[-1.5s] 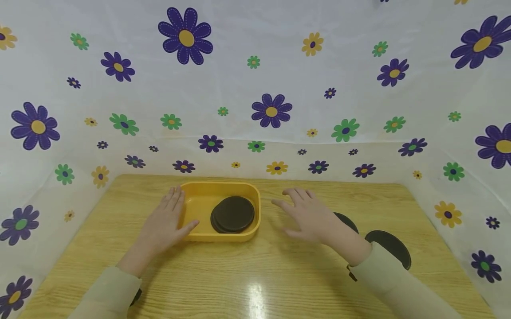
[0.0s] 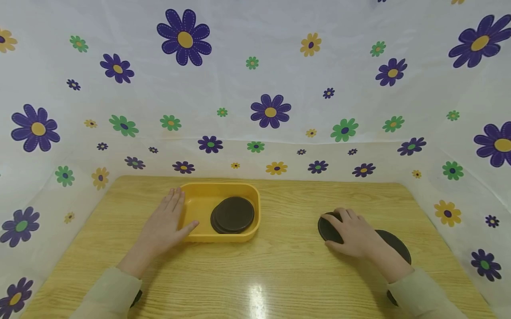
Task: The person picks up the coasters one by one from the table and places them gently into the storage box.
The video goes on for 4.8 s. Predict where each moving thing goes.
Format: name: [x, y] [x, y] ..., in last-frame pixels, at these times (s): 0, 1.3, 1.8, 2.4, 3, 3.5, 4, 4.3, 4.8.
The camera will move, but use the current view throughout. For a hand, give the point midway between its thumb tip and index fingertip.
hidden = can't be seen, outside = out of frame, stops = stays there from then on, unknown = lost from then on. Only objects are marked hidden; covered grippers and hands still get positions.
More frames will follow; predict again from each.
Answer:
round black coaster: [337, 228] [335, 226] [323, 215] [299, 206] [267, 202] [245, 201] [233, 205] [231, 209] [231, 212]
right hand: [322, 226] [321, 224] [311, 213] [289, 206] [258, 203] [238, 202] [225, 206] [223, 209] [223, 212]

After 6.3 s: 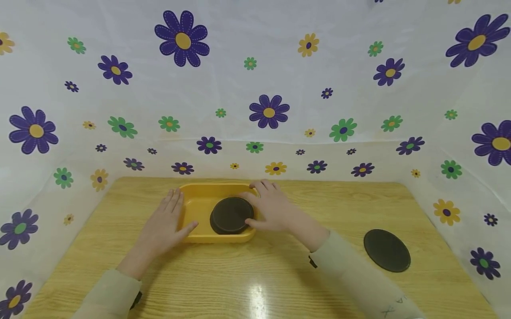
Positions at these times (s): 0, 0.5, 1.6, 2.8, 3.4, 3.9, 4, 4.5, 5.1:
round black coaster: [387, 250] [387, 250] [387, 250] [387, 250] [386, 248] [386, 247] [385, 246] [371, 235] [341, 219]
right hand: [245, 207] [272, 205] [330, 220] [363, 241] [364, 240] [364, 239] [364, 238] [354, 230] [326, 215]

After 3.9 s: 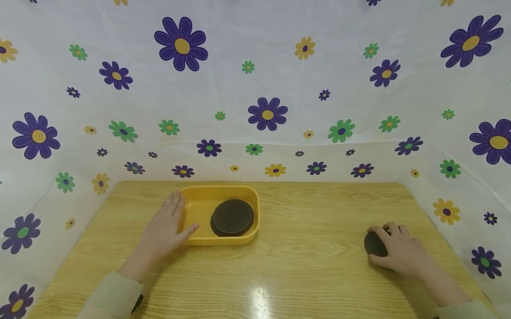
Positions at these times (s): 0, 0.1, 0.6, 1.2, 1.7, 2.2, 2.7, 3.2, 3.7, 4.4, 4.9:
round black coaster: [386, 247] [385, 246] [371, 236] [341, 219] [314, 208] [285, 202] [261, 199] [242, 202] [232, 209] [231, 215] [231, 216]
right hand: [365, 239] [364, 239] [354, 230] [326, 216] [301, 208] [275, 203] [252, 201] [233, 204] [221, 210] stops

